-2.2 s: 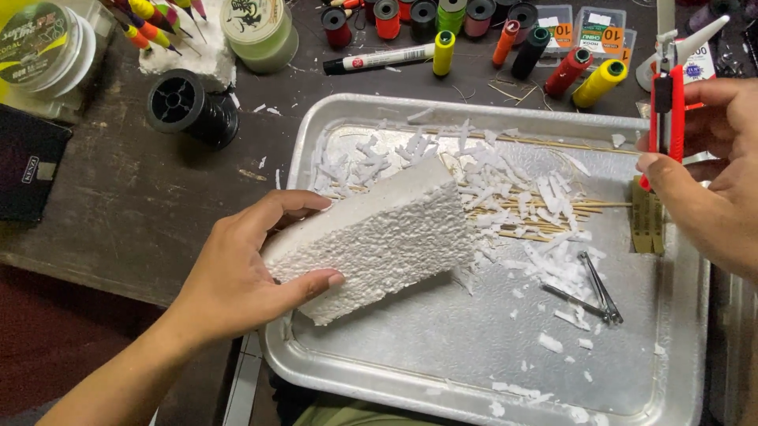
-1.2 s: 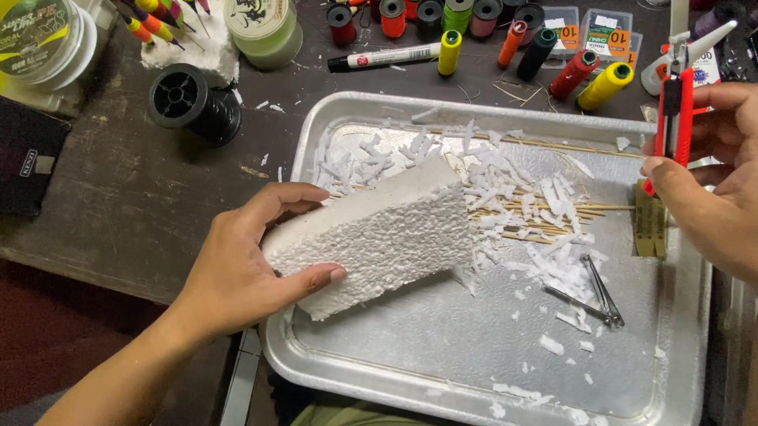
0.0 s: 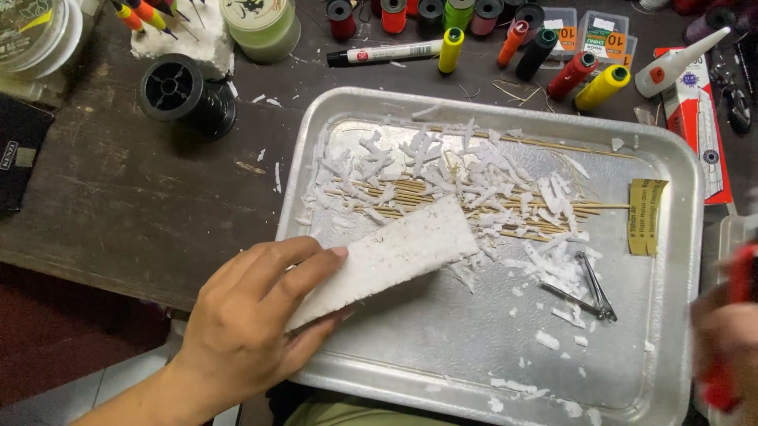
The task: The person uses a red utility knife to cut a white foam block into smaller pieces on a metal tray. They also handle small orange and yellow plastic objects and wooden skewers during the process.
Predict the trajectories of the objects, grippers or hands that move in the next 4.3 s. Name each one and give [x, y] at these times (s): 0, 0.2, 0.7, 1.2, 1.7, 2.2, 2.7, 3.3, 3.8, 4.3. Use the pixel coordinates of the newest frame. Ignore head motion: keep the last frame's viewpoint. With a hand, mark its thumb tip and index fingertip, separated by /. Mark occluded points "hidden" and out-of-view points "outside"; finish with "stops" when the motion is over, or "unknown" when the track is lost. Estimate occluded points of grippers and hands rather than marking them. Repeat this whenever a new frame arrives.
red utility knife: [725, 325] [545, 330] [463, 311] [461, 302] [461, 301] [460, 306] [454, 299] [449, 297] stops
large white foam block: [379, 260] [381, 257] [379, 265] [379, 260] [401, 255] [406, 254] [404, 256] [400, 253] stops
left hand: [343, 306]/[336, 255] [350, 305]/[344, 250] [352, 310]/[350, 259] [401, 336]/[360, 237] [404, 300]/[369, 248] [398, 299]/[377, 241] [395, 302]/[379, 239] [396, 296]/[376, 235] stops
right hand: [685, 322]/[683, 285] [543, 357]/[559, 320] [469, 335]/[471, 312] [468, 325]/[470, 306] [466, 323]/[469, 294] [481, 333]/[473, 302] [475, 322]/[474, 296] [464, 321]/[466, 292] stops

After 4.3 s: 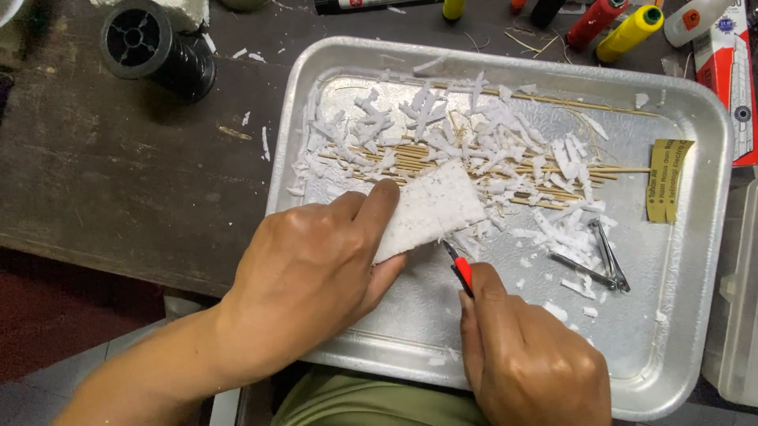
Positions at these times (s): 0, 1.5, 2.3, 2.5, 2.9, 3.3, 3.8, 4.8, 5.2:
red utility knife: [461, 267] [452, 259] [448, 250] [456, 263] [447, 252] [447, 253] [446, 253] [447, 257] [444, 252]
large white foam block: [410, 215] [412, 208] [415, 213] [414, 208] [416, 208] [446, 195] [449, 193] [442, 180] [442, 181]
left hand: [406, 262]/[382, 199] [410, 253]/[381, 195] [411, 257]/[386, 193] [410, 253]/[383, 194] [412, 254]/[379, 198] [444, 236]/[414, 179] [439, 238]/[416, 176] [436, 212]/[411, 156] [432, 213]/[412, 154]
right hand: [476, 293]/[477, 263] [461, 281]/[468, 256] [460, 276]/[465, 251] [469, 290]/[472, 266] [461, 280]/[464, 258] stops

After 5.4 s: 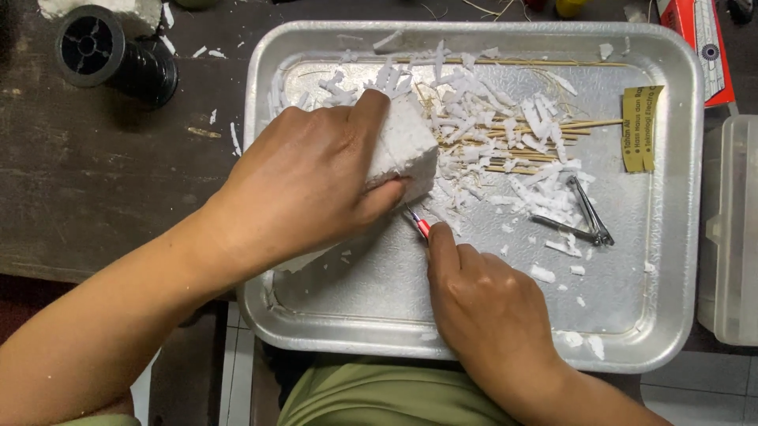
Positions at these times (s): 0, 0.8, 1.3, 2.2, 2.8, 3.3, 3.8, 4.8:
red utility knife: [423, 227] [450, 232] [472, 201] [571, 180] [583, 173] [545, 171] [544, 123] [529, 129]
large white foam block: [396, 148] [258, 176] [305, 266] [100, 206] [114, 185] stops
medium white foam slab: hidden hidden hidden [525, 158] [540, 150] [489, 172] [459, 156] [449, 169]
left hand: [399, 184]/[365, 127] [286, 129]/[294, 88] [369, 227]/[366, 193] [76, 125]/[89, 126] [237, 175]/[209, 164] [445, 200]/[453, 100] [439, 184]/[433, 118] [429, 210]/[433, 136]
right hand: [447, 253]/[444, 240] [456, 260]/[470, 243] [428, 274]/[443, 218] [561, 192]/[530, 159] [573, 185]/[540, 145] [531, 198]/[492, 168] [493, 172]/[516, 137] [483, 181]/[503, 146]

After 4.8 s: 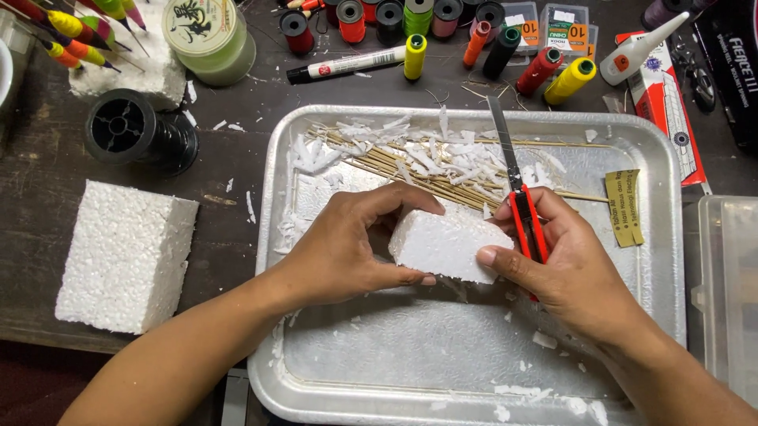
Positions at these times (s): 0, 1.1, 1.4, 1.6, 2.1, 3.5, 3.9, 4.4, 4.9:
red utility knife: [522, 207] [529, 204] [529, 204] [530, 202] [530, 202] [536, 204] [595, 180] [597, 177] [530, 205]
medium white foam slab: [451, 244] [443, 241] [445, 242] [448, 242] [442, 247] [443, 244] [357, 136] [361, 145] [434, 243]
left hand: [434, 287]/[437, 219] [429, 265]/[425, 210] [430, 266]/[425, 212] [439, 292]/[436, 213] [434, 283]/[438, 216] [420, 272]/[435, 211] [342, 177]/[353, 134] [383, 208]/[335, 119] [426, 313]/[432, 214]
right hand: [482, 253]/[499, 219] [475, 272]/[506, 219] [480, 264]/[505, 215] [483, 256]/[506, 216] [488, 247]/[507, 210] [496, 248]/[514, 216] [565, 195]/[571, 190] [575, 184]/[573, 184] [490, 251]/[511, 212]

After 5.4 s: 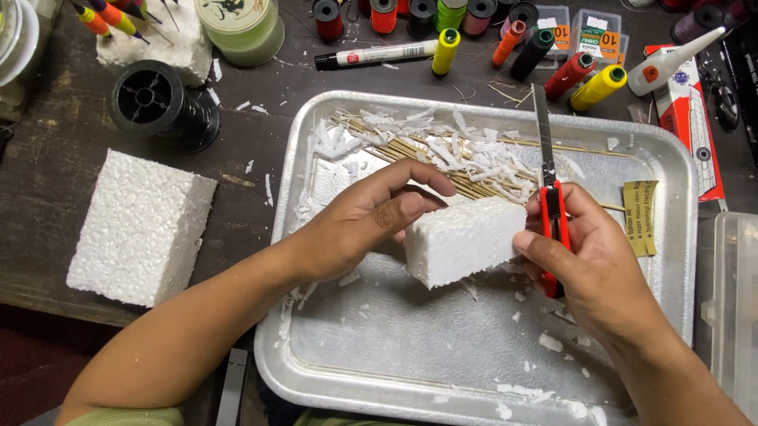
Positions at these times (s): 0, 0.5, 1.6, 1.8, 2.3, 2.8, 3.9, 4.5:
red utility knife: [552, 204] [561, 215] [436, 313] [435, 311] [435, 310] [431, 304] [434, 304] [430, 299]
medium white foam slab: [465, 240] [418, 259] [377, 274] [377, 273] [381, 270] stops
left hand: [418, 202]/[449, 195] [424, 301]/[428, 225] [380, 313]/[356, 255] [381, 313]/[355, 255] [392, 294]/[382, 264] stops
right hand: [516, 237]/[531, 214] [518, 255]/[536, 225] [445, 330]/[442, 299] [443, 326]/[440, 298] [445, 326]/[442, 296] [445, 319]/[439, 291] [444, 322]/[441, 295] [439, 317]/[436, 289]

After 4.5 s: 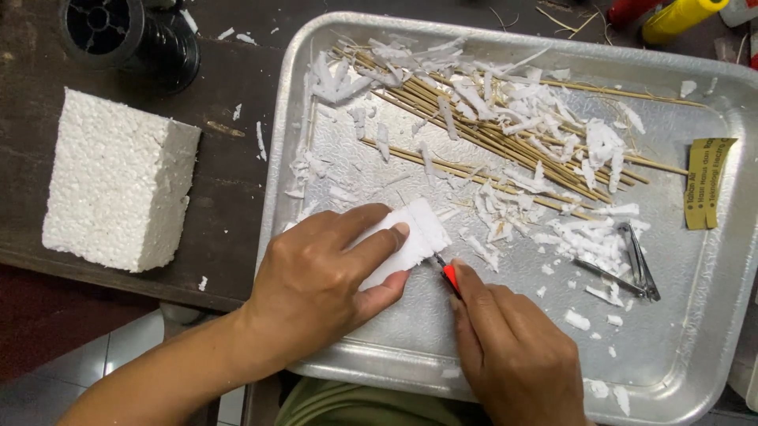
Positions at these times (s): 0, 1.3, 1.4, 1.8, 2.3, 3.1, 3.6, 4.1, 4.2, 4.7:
red utility knife: [450, 275] [457, 286] [456, 285] [456, 281] [457, 289] [526, 325] [571, 246] [483, 176] [466, 161] [413, 131]
medium white foam slab: [400, 243] [401, 243] [401, 244] [403, 241] [400, 244] [363, 250] [367, 261] [318, 247] [323, 241] [325, 235]
small white foam slice: hidden hidden hidden hidden hidden [451, 243] [451, 243] [432, 216] [413, 202] [364, 163]
left hand: [405, 266]/[399, 234] [404, 262]/[397, 234] [405, 261]/[397, 234] [406, 260]/[396, 234] [404, 264]/[394, 233] [367, 284]/[368, 203] [364, 293]/[375, 263] [275, 249]/[291, 190] [271, 233]/[301, 182] [275, 224]/[298, 195]
right hand: [459, 294]/[458, 264] [467, 304]/[466, 277] [465, 306]/[464, 274] [470, 305]/[465, 272] [469, 308]/[468, 279] [537, 357]/[531, 316] [517, 297]/[553, 247] [456, 222]/[477, 176] [438, 202]/[462, 163] [385, 167]/[411, 140]

